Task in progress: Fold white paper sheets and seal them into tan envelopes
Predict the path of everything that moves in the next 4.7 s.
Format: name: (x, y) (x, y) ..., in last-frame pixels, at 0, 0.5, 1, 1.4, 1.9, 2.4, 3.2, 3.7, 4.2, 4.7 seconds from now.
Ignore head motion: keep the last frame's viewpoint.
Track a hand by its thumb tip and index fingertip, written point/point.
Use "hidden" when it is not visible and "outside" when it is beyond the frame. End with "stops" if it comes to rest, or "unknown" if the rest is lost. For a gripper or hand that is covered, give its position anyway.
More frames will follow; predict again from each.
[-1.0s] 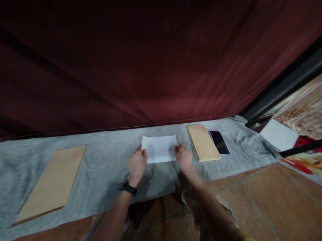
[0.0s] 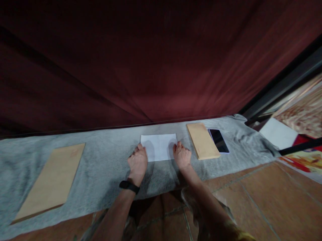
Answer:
left hand: (144, 149)/(140, 149) (142, 152)/(144, 141) (161, 156)/(160, 146) (160, 157)/(160, 147) (157, 157)/(160, 146) (152, 154)/(147, 145) (163, 144)/(160, 137) (155, 150)/(148, 141) (151, 151)/(150, 142) (153, 150)/(150, 141)
right hand: (176, 146)/(178, 147) (176, 146)/(178, 144) (176, 147)/(177, 145) (166, 147)/(167, 140) (156, 151)/(156, 142) (165, 150)/(168, 141) (167, 149)/(168, 140) (167, 149)/(168, 141) (152, 147)/(152, 140) (159, 146)/(159, 138)

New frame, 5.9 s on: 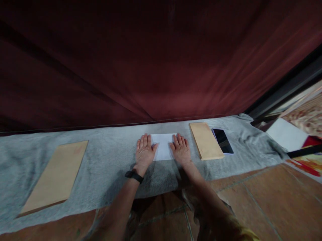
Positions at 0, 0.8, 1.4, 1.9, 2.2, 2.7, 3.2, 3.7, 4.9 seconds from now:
left hand: (156, 145)/(149, 136) (163, 154)/(163, 142) (165, 159)/(166, 149) (159, 146)/(159, 137) (157, 144)/(153, 136) (154, 145)/(148, 136) (154, 145)/(149, 136) (152, 148)/(151, 140) (143, 139)/(141, 141)
right hand: (171, 144)/(174, 136) (173, 145)/(176, 136) (172, 145)/(174, 136) (163, 147)/(162, 140) (164, 147)/(164, 138) (169, 147)/(171, 138) (162, 156)/(161, 145) (162, 161)/(158, 151) (181, 137)/(180, 136)

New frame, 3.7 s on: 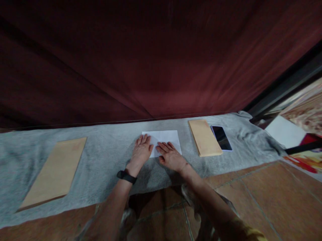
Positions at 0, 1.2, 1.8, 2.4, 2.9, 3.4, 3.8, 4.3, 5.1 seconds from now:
white paper sheet: (160, 144) (160, 141) (158, 140) (159, 139) (159, 148) (161, 151) (161, 151) (161, 150) (160, 143)
left hand: (150, 145)/(150, 137) (141, 135)/(139, 137) (150, 146)/(147, 143) (153, 148)/(151, 146) (149, 153)/(145, 147) (152, 158)/(148, 146) (152, 157)/(151, 149) (149, 155)/(150, 150) (151, 150)/(151, 149)
right hand: (160, 158)/(156, 148) (179, 133)/(178, 132) (175, 135)/(176, 133) (169, 143)/(169, 141) (171, 144)/(171, 138) (160, 151)/(159, 143) (176, 147)/(167, 141) (172, 160)/(167, 155) (172, 146)/(172, 150)

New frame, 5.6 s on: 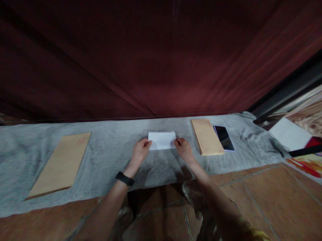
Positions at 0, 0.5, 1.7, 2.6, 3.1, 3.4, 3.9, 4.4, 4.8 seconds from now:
left hand: (151, 142)/(150, 147) (149, 142)/(149, 144) (150, 141)/(147, 141) (150, 140)/(146, 140) (155, 142)/(154, 140) (167, 151)/(167, 141) (166, 150)/(166, 140) (163, 148)/(162, 139) (162, 150)/(162, 139)
right hand: (175, 141)/(175, 145) (175, 141)/(175, 144) (174, 139)/(175, 143) (174, 139)/(175, 142) (174, 139)/(175, 142) (174, 139)/(175, 141) (174, 139)/(176, 142) (174, 139)/(176, 142) (163, 141)/(162, 136)

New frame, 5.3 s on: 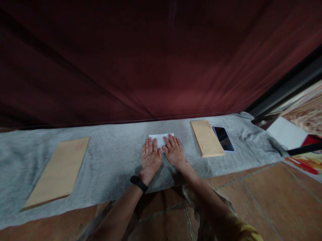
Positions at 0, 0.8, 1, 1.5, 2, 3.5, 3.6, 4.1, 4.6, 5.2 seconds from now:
white paper sheet: (162, 143) (162, 142) (161, 143) (162, 142) (162, 141) (166, 150) (166, 151) stops
left hand: (159, 150)/(155, 140) (162, 153)/(164, 145) (159, 153)/(165, 147) (166, 154)/(168, 147) (165, 153)/(172, 146) (156, 152)/(154, 153) (156, 153)/(154, 154) (154, 155)/(155, 155) (165, 155)/(165, 146) (165, 163)/(166, 151)
right hand: (164, 147)/(165, 139) (169, 147)/(172, 138) (174, 146)/(175, 138) (177, 146)/(175, 138) (177, 146)/(176, 139) (178, 142)/(174, 138) (178, 142)/(175, 136) (163, 154)/(163, 144) (166, 155)/(164, 145) (171, 151)/(172, 141)

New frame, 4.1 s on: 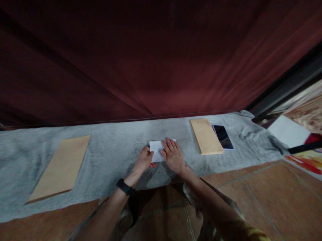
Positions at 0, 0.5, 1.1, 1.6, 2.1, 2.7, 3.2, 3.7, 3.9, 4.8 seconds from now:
left hand: (153, 153)/(154, 153) (164, 153)/(164, 143) (164, 161)/(165, 149) (165, 153)/(165, 144) (166, 154)/(167, 142) (161, 153)/(159, 142) (158, 152)/(153, 141) (151, 152)/(151, 141) (162, 159)/(163, 149) (167, 169)/(164, 154)
right hand: (162, 152)/(163, 142) (165, 153)/(163, 143) (170, 148)/(171, 139) (169, 149)/(171, 140) (161, 150)/(162, 140) (165, 153)/(166, 142) (168, 152)/(171, 141) (169, 152)/(172, 141) (169, 152)/(172, 141) (175, 152)/(179, 142)

